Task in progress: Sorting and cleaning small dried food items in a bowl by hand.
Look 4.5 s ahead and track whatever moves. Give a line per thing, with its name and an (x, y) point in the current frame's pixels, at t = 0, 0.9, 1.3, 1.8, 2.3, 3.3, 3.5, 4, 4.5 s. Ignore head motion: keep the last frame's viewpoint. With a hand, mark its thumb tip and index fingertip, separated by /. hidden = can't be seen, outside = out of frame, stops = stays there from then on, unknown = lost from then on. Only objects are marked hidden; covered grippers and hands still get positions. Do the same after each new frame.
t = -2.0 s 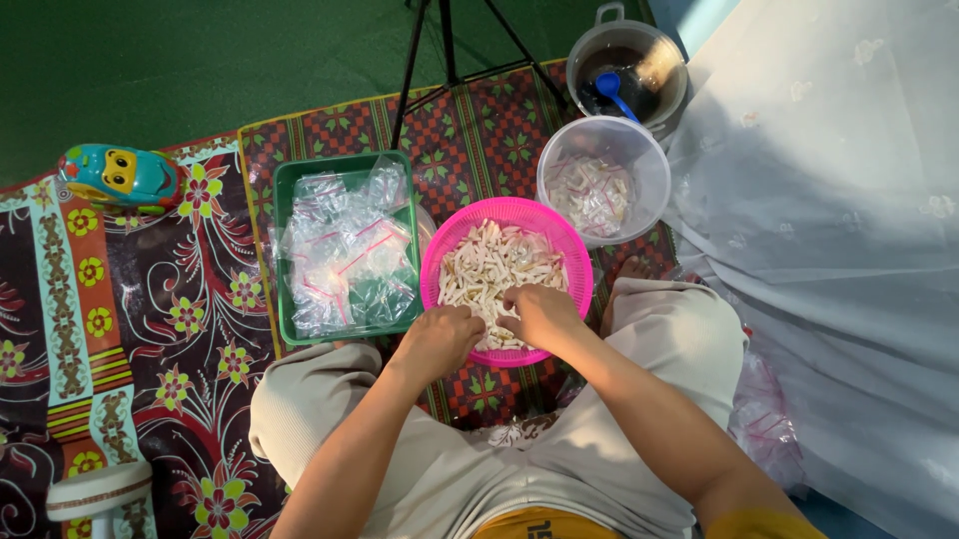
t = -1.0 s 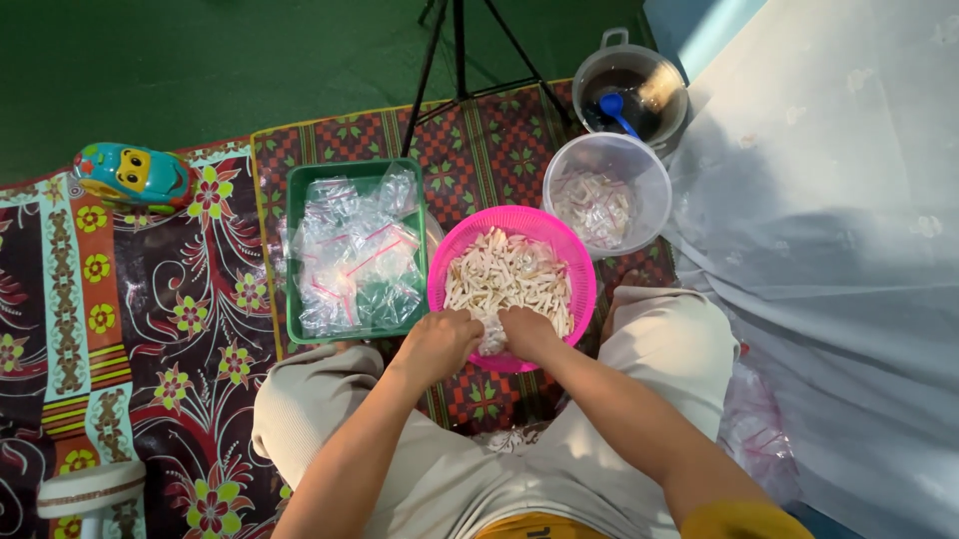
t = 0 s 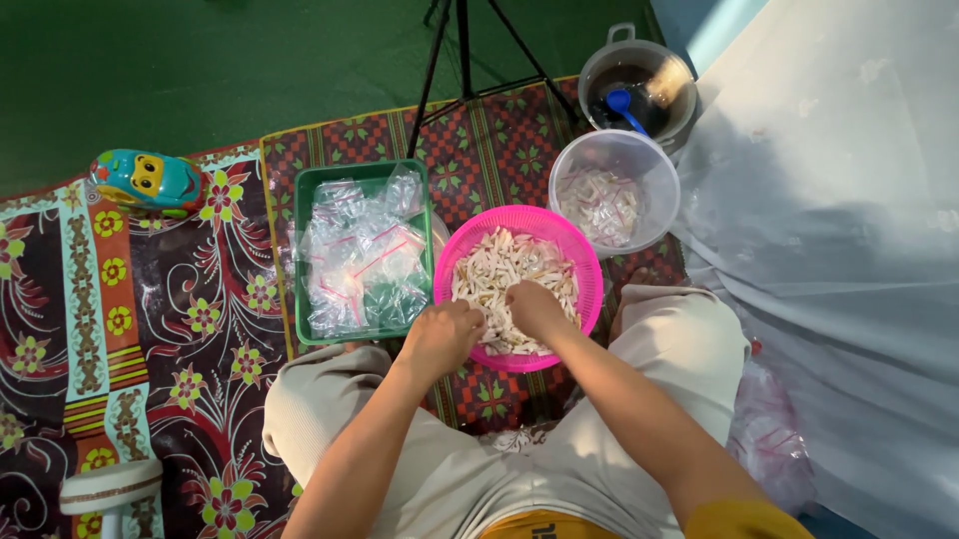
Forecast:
small clear zip bag: (489, 319) (498, 293) (497, 295) (492, 301) (493, 298) (495, 295) (495, 294) (490, 281) (491, 290)
pinch of pale dried food sticks: (511, 301) (497, 284) hidden hidden hidden hidden hidden hidden hidden
left hand: (485, 330)/(474, 325) (484, 302)/(487, 304) (486, 302)/(482, 302) (487, 310)/(481, 309) (490, 314)/(483, 311) (490, 312)/(484, 311) (496, 313)/(490, 308) (483, 299)/(480, 293) (489, 298)/(486, 292)
right hand: (516, 307)/(508, 304) (490, 285)/(491, 274) (511, 315)/(509, 289) (525, 324)/(524, 324) (526, 326)/(523, 333) (508, 264)/(502, 254) (491, 278)/(489, 271) (496, 289)/(485, 264) (493, 298)/(489, 290)

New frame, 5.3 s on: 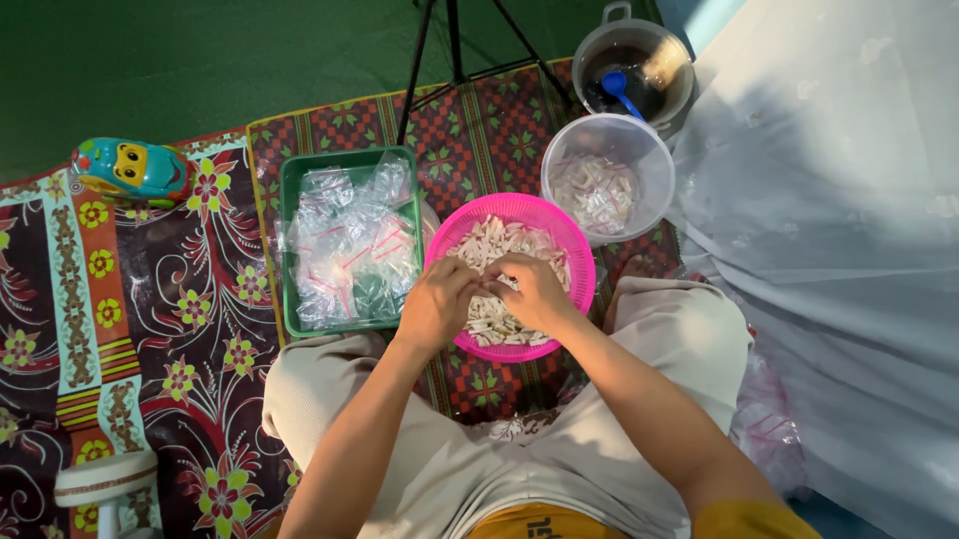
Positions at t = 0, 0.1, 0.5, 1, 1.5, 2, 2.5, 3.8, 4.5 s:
small clear zip bag: (489, 279) (488, 279) (513, 252) (585, 229) (597, 214) (597, 214) (597, 214) hidden hidden
small clear zip bag: hidden hidden hidden hidden hidden (389, 259) (386, 267) (483, 281) (484, 264)
left hand: (478, 284)/(479, 283) (477, 285)/(479, 283) (470, 285)/(461, 262) (380, 260)/(368, 237) (399, 288)/(401, 288) (397, 275)/(395, 278) (390, 281)/(397, 291) (480, 274)/(470, 287) (473, 285)/(467, 275)
right hand: (486, 280)/(484, 280) (485, 281)/(484, 280) (518, 263)/(517, 260) (559, 235)/(562, 223) (511, 344)/(501, 324) (512, 347)/(504, 325) (512, 350)/(503, 328) (483, 295)/(486, 273) (497, 268)/(503, 256)

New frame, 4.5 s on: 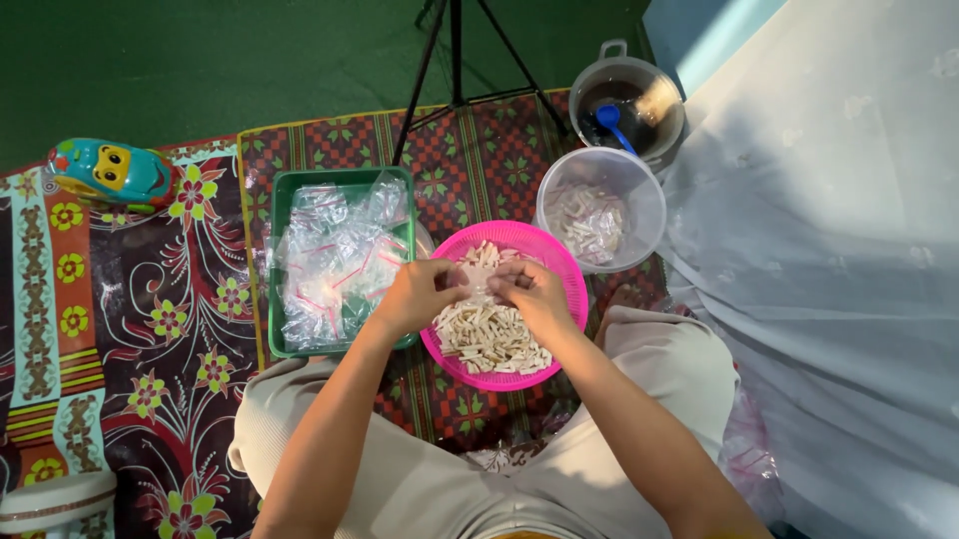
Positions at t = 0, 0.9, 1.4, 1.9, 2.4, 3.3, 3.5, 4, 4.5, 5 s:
small clear zip bag: (478, 279) (482, 270) (483, 274) (483, 278) (486, 281) (491, 289) (488, 290) (490, 293) (466, 288) (465, 295)
left hand: (466, 299)/(460, 289) (455, 278)/(454, 274) (474, 295)/(474, 291) (476, 304)/(474, 298) (484, 305)/(476, 303) (480, 303)/(488, 299) (472, 307)/(478, 307) (476, 302)/(473, 306) (463, 286)/(449, 296) (460, 302)/(456, 301)
right hand: (491, 283)/(498, 272) (498, 276)/(516, 254) (482, 288)/(485, 285) (482, 292)/(486, 287) (484, 289)/(481, 284) (493, 294)/(490, 292) (494, 297)/(490, 292) (494, 304)/(493, 295) (496, 338)/(498, 307) (502, 343)/(502, 339)

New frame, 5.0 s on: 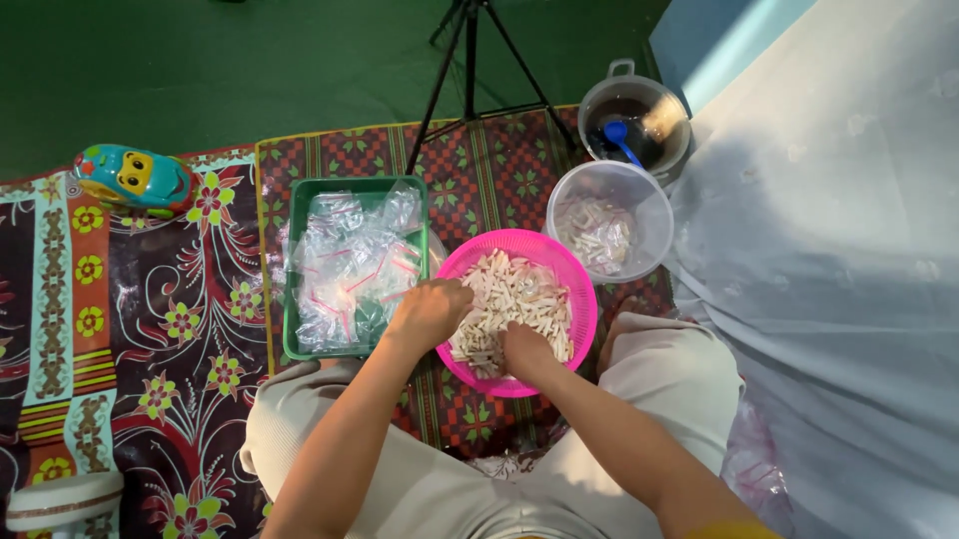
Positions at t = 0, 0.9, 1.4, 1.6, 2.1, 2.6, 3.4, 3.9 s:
small clear zip bag: (472, 298) (472, 300) (493, 293) (497, 293) (492, 293) (494, 287) (492, 297) (602, 231)
pinch of pale dried food sticks: hidden (496, 342) (499, 282) (501, 289) hidden hidden hidden hidden
left hand: (467, 305)/(463, 304) (467, 308)/(459, 308) (487, 298)/(476, 302) (488, 300)/(479, 307) (480, 295)/(474, 295) (482, 300)/(477, 297) (484, 304)/(482, 301) (410, 297)/(395, 281)
right hand: (508, 347)/(508, 344) (506, 358)/(509, 354) (492, 290)/(504, 276) (491, 293)/(502, 280) (489, 308)/(489, 294) (489, 303)/(489, 271) (493, 299)/(493, 298) (607, 242)/(622, 223)

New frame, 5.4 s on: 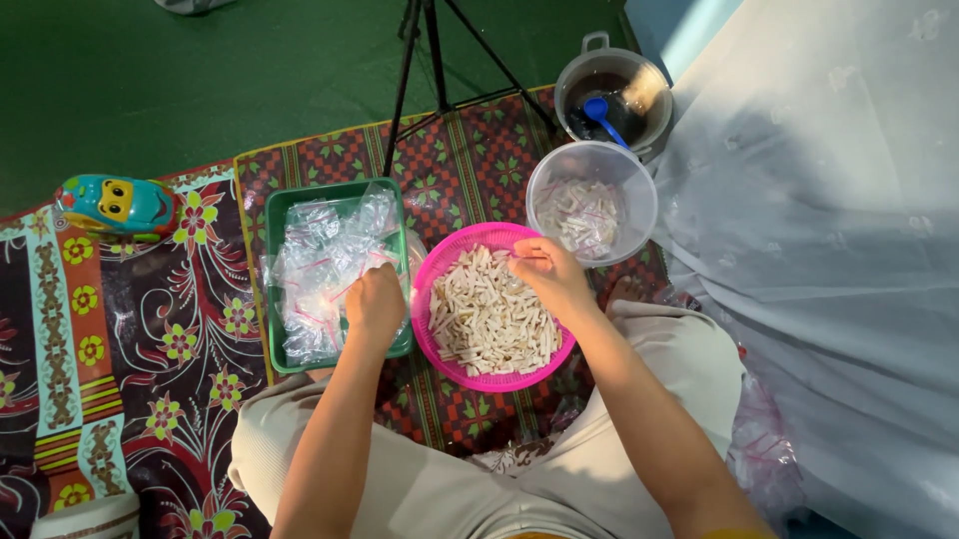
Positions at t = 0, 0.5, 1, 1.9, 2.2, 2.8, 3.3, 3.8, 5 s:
small clear zip bag: (375, 265) (481, 294) (477, 272) (487, 280) (480, 289) (486, 294) (463, 284) (462, 288) (463, 291)
left hand: (384, 284)/(390, 287) (467, 293)/(467, 284) (447, 273)/(447, 264) (481, 301)/(482, 298) (473, 302)/(469, 298) (467, 301)/(469, 308) (462, 288)/(449, 292) (459, 295)/(450, 295) (459, 298)/(452, 298)
right hand: (509, 264)/(517, 245) (491, 286)/(484, 278) (506, 274)/(508, 264) (488, 282)/(488, 282) (483, 302)/(486, 300) (495, 299)/(498, 295) (507, 361)/(505, 333) (503, 345)/(503, 340) (494, 365)/(462, 327)

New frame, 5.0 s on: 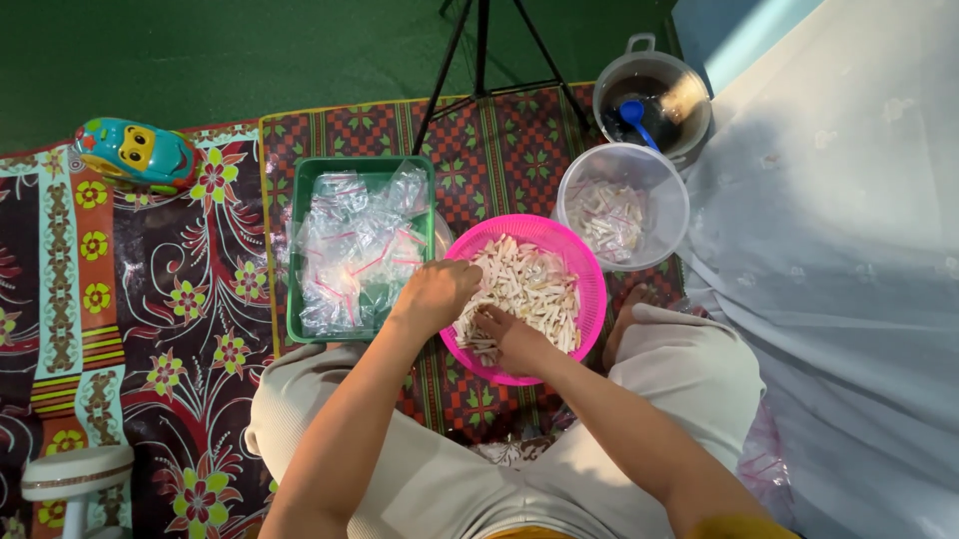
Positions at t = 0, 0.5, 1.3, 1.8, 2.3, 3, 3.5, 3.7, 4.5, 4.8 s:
small clear zip bag: (481, 279) (477, 276) (474, 277) (472, 278) (473, 279) (489, 284) (497, 283) (499, 285) (497, 293) (498, 294)
pinch of pale dried food sticks: hidden hidden hidden (485, 327) (502, 296) (510, 278) (505, 280) (502, 284) hidden hidden
left hand: (476, 284)/(470, 284) (473, 282)/(469, 281) (465, 285)/(462, 282) (467, 286)/(463, 285) (468, 287)/(462, 283) (485, 291)/(473, 287) (488, 296)/(483, 293) (485, 296)/(481, 294) (492, 304)/(482, 297) (491, 303)/(482, 297)
right hand: (503, 355)/(474, 314) (492, 358)/(457, 330) (481, 348)/(463, 333) (499, 343)/(486, 335) (506, 309)/(510, 304) (505, 280)/(502, 270) (499, 295)/(503, 277) (501, 293)/(502, 279) (499, 300)/(502, 294) (501, 300)/(502, 295)

